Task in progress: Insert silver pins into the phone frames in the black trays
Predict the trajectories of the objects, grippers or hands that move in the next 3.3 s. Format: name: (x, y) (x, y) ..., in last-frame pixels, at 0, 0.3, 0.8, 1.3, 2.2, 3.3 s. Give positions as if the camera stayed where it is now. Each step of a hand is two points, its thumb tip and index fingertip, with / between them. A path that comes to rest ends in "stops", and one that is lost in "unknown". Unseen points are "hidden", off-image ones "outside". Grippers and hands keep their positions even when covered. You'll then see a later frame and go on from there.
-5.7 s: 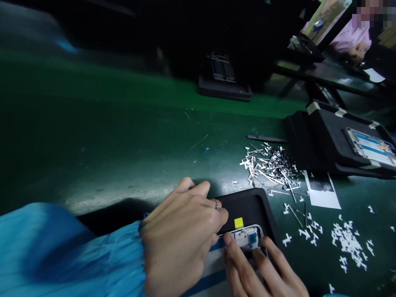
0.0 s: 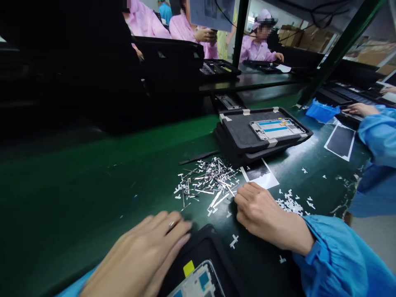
thin silver and black pin strip: hidden (236, 197) (217, 210) (211, 250) (164, 282) (184, 286)
left hand: (196, 232)/(201, 221) (214, 200)/(206, 172) (220, 215)/(219, 223) (207, 250)/(218, 270) (160, 286)/outside outside/(183, 285)
right hand: (241, 206)/(241, 216) (244, 199)/(243, 208) (223, 226)/(226, 237) (215, 247)/(217, 264) (274, 220)/(279, 233) outside

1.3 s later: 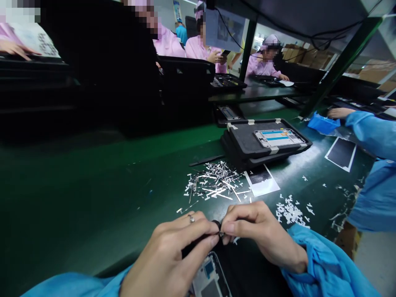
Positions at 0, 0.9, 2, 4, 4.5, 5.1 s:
thin silver and black pin strip: (220, 233) (181, 256) (193, 270) (192, 264) (187, 259) (189, 260)
left hand: (217, 232)/(225, 251) (179, 258)/(179, 274) (181, 280)/(191, 271) unknown
right hand: (224, 230)/(225, 243) (274, 219)/(278, 231) outside (207, 292)/(201, 296) unknown

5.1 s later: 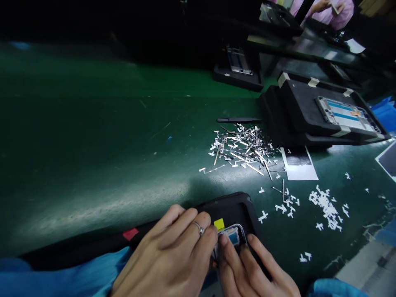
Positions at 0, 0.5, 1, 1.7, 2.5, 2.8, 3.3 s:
thin silver and black pin strip: (219, 233) (217, 237) (216, 241) (210, 241) (208, 239) (210, 237) (203, 241)
left hand: (205, 252)/(218, 233) (207, 256)/(224, 231) (193, 261)/(211, 244) (180, 265)/(205, 242) (168, 266)/(200, 239) (171, 269)/(203, 241) (174, 244)/(198, 238)
right hand: (234, 271)/(221, 263) (249, 295)/(225, 271) outside/(224, 272) (240, 296)/(219, 269) outside/(224, 278) outside/(225, 278) outside/(215, 280)

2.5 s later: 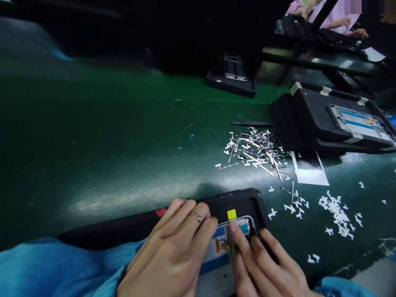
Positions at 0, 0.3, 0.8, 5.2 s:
left hand: (193, 238)/(216, 223) (193, 243)/(219, 225) (198, 221)/(214, 222) unknown
right hand: (256, 273)/(237, 258) (252, 272)/(237, 260) (243, 274)/(228, 260) unknown

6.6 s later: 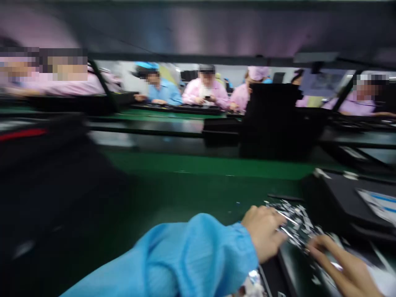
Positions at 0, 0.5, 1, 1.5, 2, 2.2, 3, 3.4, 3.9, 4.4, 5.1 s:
thin silver and black pin strip: hidden (306, 241) (307, 247) (311, 242) (315, 252) (312, 251) (313, 263) (244, 247) (246, 271) (243, 276) (240, 279)
left hand: (289, 240)/(285, 230) (307, 240)/(300, 251) (311, 246)/(304, 255) (308, 240)/(301, 242) (317, 249)/(317, 262) (313, 255)/(305, 266) (311, 265)/(307, 280) (244, 249)/(239, 257) (247, 266)/(245, 282) (241, 275)/(237, 290) (234, 279)/(234, 290)

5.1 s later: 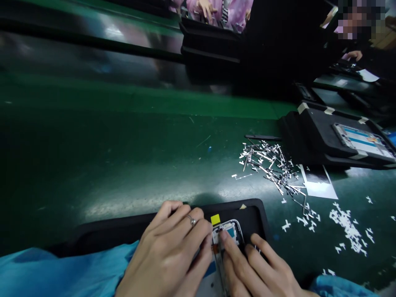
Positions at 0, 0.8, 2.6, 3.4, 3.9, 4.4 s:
thin silver and black pin strip: (216, 229) (214, 227) (217, 234) (216, 227) (212, 227) (208, 229)
left hand: (208, 237)/(210, 242) (201, 230)/(207, 241) (200, 255)/(214, 244) (195, 237)/(211, 227) (202, 219)/(209, 231) (179, 250)/(203, 233)
right hand: (245, 282)/(223, 265) (234, 265)/(222, 262) (240, 266)/(224, 256) (244, 258)/(230, 259) (226, 257)/(215, 255) (228, 255)/(219, 251)

